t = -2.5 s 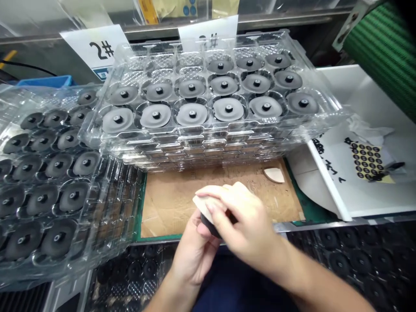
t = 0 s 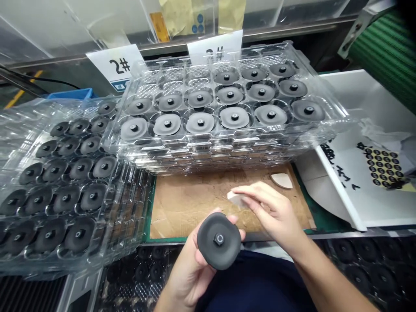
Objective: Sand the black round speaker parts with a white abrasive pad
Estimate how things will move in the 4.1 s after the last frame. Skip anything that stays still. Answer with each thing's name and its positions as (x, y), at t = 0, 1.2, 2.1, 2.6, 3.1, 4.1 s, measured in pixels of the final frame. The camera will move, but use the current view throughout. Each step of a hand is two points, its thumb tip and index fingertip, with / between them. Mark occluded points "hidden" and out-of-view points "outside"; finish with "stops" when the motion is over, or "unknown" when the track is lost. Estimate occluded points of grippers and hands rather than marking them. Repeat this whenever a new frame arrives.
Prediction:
black round speaker part: (219, 241) (230, 244) (214, 237) (226, 238) (224, 240) (223, 267)
white wedge-shaped abrasive pad: (236, 198) (213, 282) (211, 226) (226, 212) (228, 194) (193, 250)
left hand: (211, 252)/(220, 213) (233, 263)/(231, 217) (218, 232)/(218, 211) (222, 246)/(223, 209) (223, 255)/(230, 213) (223, 247)/(229, 221)
right hand: (244, 197)/(230, 193) (237, 266)/(215, 268) (215, 228)/(200, 224) (250, 225)/(229, 219) (243, 197)/(224, 198) (229, 237)/(206, 241)

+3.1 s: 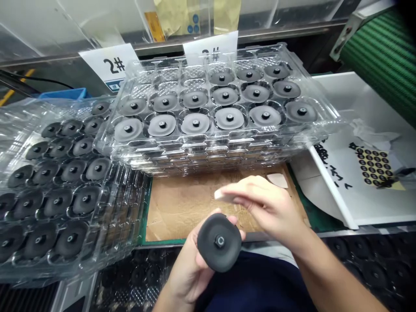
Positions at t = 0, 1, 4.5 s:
black round speaker part: (219, 242) (218, 270) outside
white wedge-shaped abrasive pad: (223, 196) (187, 247) (230, 207)
left hand: (217, 257)/(225, 214) (218, 250)/(225, 223) outside/(181, 245)
right hand: (238, 199)/(219, 200) (223, 239)/(200, 244) outside

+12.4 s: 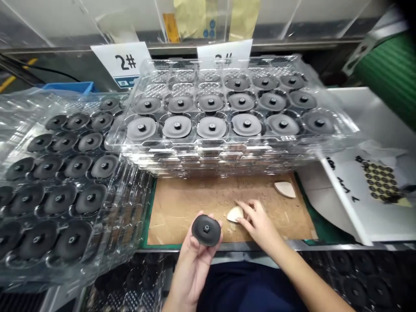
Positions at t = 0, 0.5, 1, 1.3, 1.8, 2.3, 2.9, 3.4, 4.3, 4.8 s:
black round speaker part: (206, 230) (222, 217) (231, 226) (229, 226) (213, 214) (217, 220) (225, 225) (224, 222) (219, 222) (241, 238)
white wedge-shaped abrasive pad: (235, 214) (233, 198) (256, 225) (255, 234) (240, 220) (242, 230) (246, 227) (257, 225) (244, 238) (253, 207)
left hand: (193, 236)/(202, 217) (217, 218)/(216, 202) (223, 231)/(223, 207) (225, 233)/(219, 207) (209, 218)/(200, 200) (221, 221)/(213, 200) (227, 223)/(219, 200) (221, 224)/(211, 201) (221, 225)/(215, 202) (236, 233)/(232, 209)
right hand: (239, 218)/(235, 207) (239, 210)/(229, 198) (251, 233)/(236, 228) (253, 238)/(238, 231) (241, 218)/(233, 216) (229, 225)/(213, 223) (243, 233)/(227, 230) (249, 240)/(233, 231) (226, 233)/(210, 232) (259, 221)/(242, 220)

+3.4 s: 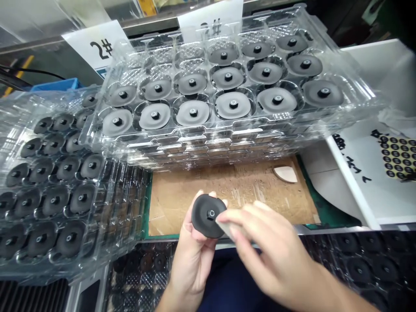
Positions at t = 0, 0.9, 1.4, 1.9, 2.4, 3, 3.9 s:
black round speaker part: (210, 216) (205, 216) (227, 231) (223, 233) (212, 220) (211, 230) (225, 268)
white wedge-shaped abrasive pad: (226, 227) (213, 241) (224, 206) (216, 196) (236, 213) (219, 252) hidden
left hand: (205, 219)/(198, 194) (205, 220)/(203, 195) (219, 228)/(221, 201) (226, 234)/(223, 204) (199, 227)/(209, 201) (218, 234)/(215, 208) (216, 259)/(228, 229)
right hand: (230, 236)/(214, 228) (205, 231)/(189, 230) (241, 216)/(225, 215) (231, 201)/(212, 202) (237, 217)/(231, 207) (215, 245)/(198, 250) (222, 250)/(204, 261)

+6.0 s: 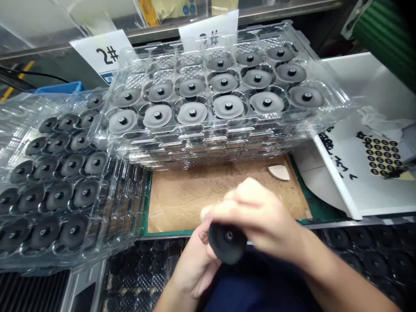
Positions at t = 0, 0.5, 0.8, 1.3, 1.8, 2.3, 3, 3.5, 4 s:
black round speaker part: (228, 239) (223, 230) (221, 232) (217, 235) (215, 220) (216, 232) (217, 242) (221, 268) (209, 226)
white wedge-shaped abrasive pad: (206, 213) (239, 207) (212, 218) (231, 211) (204, 237) (235, 237) (236, 218) (231, 206) (224, 190)
right hand: (229, 216)/(212, 219) (242, 212)/(230, 206) (228, 238)/(202, 239) (233, 212)/(225, 212) (224, 242)/(205, 231) (240, 239)/(223, 236) (243, 216)/(236, 214) (219, 244)/(201, 244) (230, 192)/(216, 194)

